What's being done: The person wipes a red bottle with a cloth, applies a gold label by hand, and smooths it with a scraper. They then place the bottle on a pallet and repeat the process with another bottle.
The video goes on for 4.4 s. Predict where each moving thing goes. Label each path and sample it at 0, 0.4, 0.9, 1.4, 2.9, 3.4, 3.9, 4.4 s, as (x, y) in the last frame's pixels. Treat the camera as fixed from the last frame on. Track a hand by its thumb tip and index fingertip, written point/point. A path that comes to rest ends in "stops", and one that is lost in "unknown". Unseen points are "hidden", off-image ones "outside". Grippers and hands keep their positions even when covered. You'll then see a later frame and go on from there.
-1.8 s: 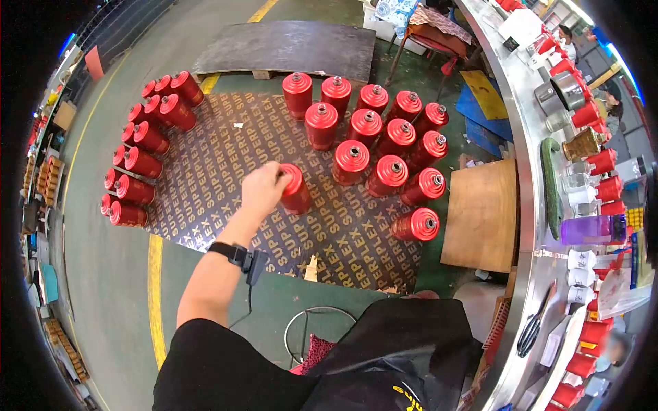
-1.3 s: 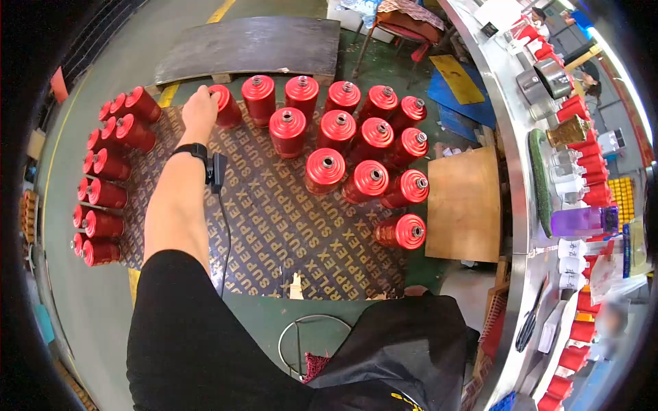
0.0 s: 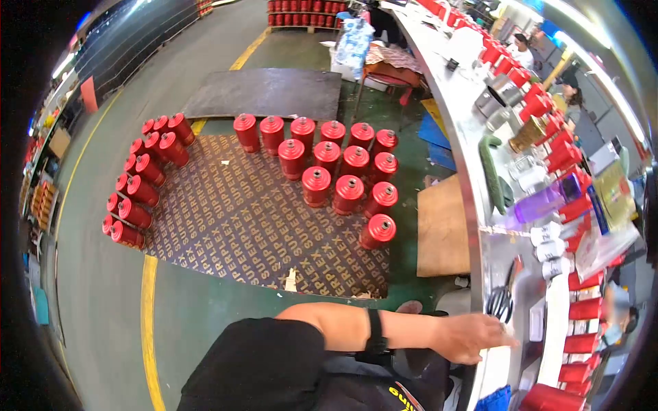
red bottle: (550, 400) outside outside outside outside outside outside outside
left hand: (484, 376)/(527, 355) outside/(526, 407) outside outside outside outside outside outside

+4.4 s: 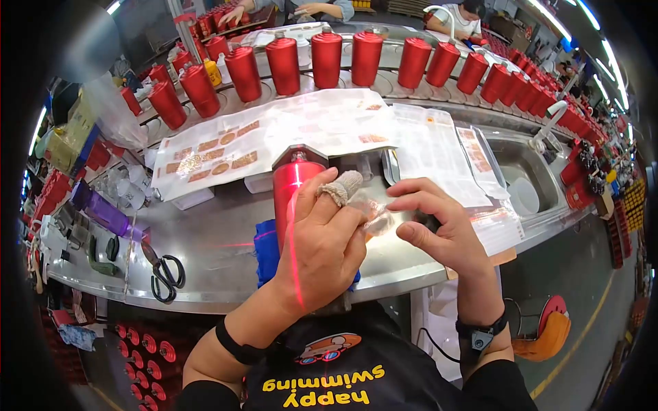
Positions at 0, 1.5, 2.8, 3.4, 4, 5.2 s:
red bottle: (298, 206) (296, 219) stops
gold character label: (372, 216) (355, 181) (338, 202) (329, 128) (298, 208) (296, 202)
left hand: (360, 231)/(364, 212) (313, 289)/(275, 219) (315, 282)/(270, 221) (308, 279)/(267, 220) (300, 280)/(266, 215) (290, 211)/(271, 182)
right hand: (392, 233)/(393, 211) (371, 170)/(379, 163) (348, 174)/(360, 171) (328, 119)/(332, 115) (300, 184)/(310, 176) (295, 176)/(306, 170)

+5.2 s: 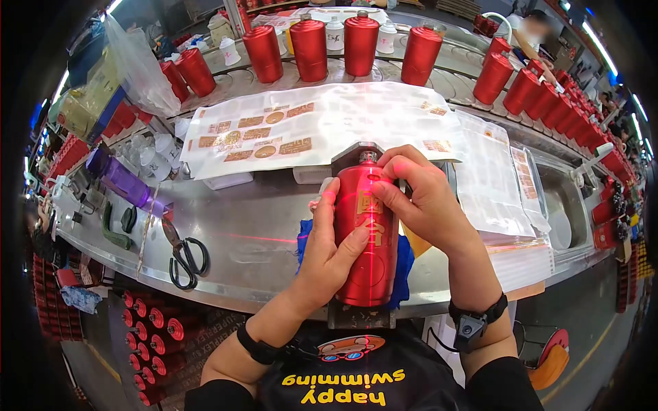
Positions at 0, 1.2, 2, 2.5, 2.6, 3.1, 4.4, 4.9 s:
left hand: (364, 228)/(339, 185) (368, 233)/(336, 185) (364, 226)/(338, 183) (374, 230)/(337, 181) (368, 227)/(336, 182) (352, 220)/(337, 184) (374, 225)/(342, 181) (372, 229)/(340, 180)
right hand: (376, 186)/(388, 182) (371, 185)/(386, 181) (371, 185)/(384, 181) (372, 184)/(385, 181) (373, 183)/(386, 182) (406, 197)/(403, 178) (393, 228)/(397, 188) (390, 236)/(396, 188)

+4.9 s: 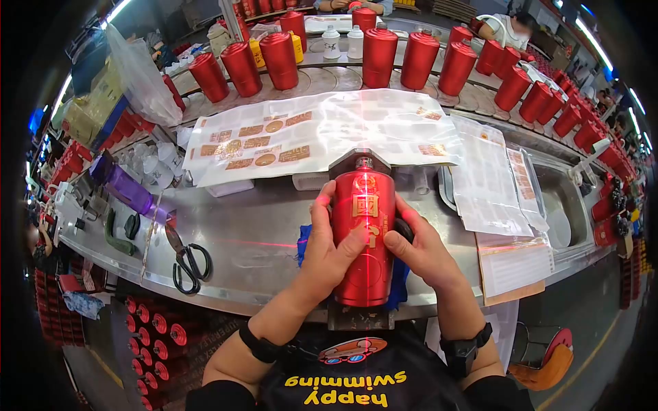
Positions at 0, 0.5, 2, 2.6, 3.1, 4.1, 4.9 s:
dark green scraper: (403, 230) (403, 229) (426, 202) (408, 193) (432, 185) (422, 173) (416, 174)
left hand: (366, 230)/(336, 185) (372, 226)/(336, 181) (351, 190)/(346, 171) (353, 184)/(356, 170) (360, 179)/(361, 175) (355, 207)/(349, 174) (373, 242)/(370, 185)
right hand: (384, 236)/(391, 192) (386, 229)/(391, 190) (419, 191)/(418, 174) (400, 182)/(395, 166) (412, 176)/(402, 157) (413, 177)/(412, 150) (407, 163)/(409, 149)

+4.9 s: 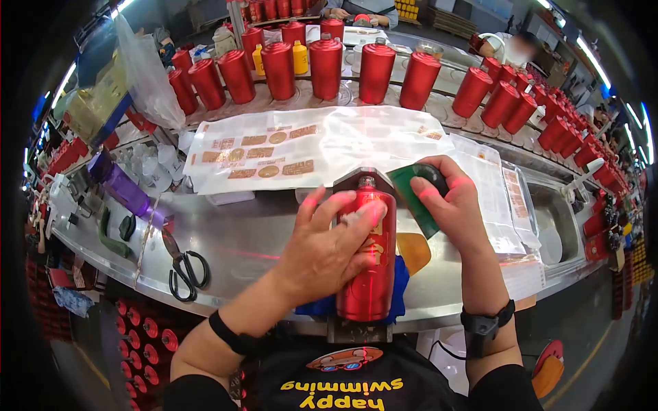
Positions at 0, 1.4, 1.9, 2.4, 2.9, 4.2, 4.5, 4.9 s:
red bottle: (366, 253) (366, 255) (368, 256) (374, 257) (398, 266) (380, 256) (379, 253) (361, 254)
dark green scraper: (419, 195) (414, 214) (416, 280) (433, 272) hidden hidden hidden hidden
left hand: (378, 259)/(377, 205) (366, 314)/(338, 253) (368, 327)/(346, 255) (375, 318)/(382, 266) (384, 325)/(387, 273) (357, 321)/(353, 283) (354, 324)/(348, 281) (341, 332)/(330, 287)
right hand: (412, 184)/(413, 171) (393, 233)/(394, 216) (411, 281)/(412, 268) (433, 264)/(431, 254) (492, 252)/(489, 246) (482, 251)/(484, 248) (489, 201)/(488, 198) (499, 172)/(498, 163)

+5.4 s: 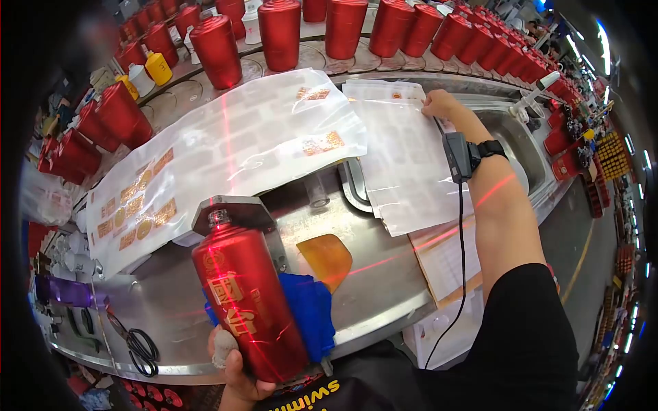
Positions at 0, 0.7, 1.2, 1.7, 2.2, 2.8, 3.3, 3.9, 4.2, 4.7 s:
white backing paper sheet: (409, 160) (407, 163) (421, 185) (417, 198) (467, 193) (537, 212) (557, 279) (517, 270) (451, 301) (430, 358)
small gold decal: (397, 96) (397, 96) (395, 107) (392, 123) (388, 147) (448, 96) (475, 204) hidden hidden hidden
left hand: (271, 386)/(228, 352) (274, 388)/(228, 351) (268, 382)/(224, 340) (272, 385)/(228, 336) (271, 384)/(231, 338) (255, 389)/(233, 355) (482, 225)/(460, 185) (383, 185)/(365, 172) (415, 205)/(399, 188) (146, 261)/(141, 246)
right hand: (424, 112)/(428, 108) (419, 105)/(422, 102) (441, 137)/(447, 135) (428, 163)/(433, 152) (502, 140)/(496, 131) (548, 159)/(541, 148) (583, 236)/(578, 221) (527, 294)/(523, 282) (490, 296)/(486, 294) (516, 238)/(507, 215)

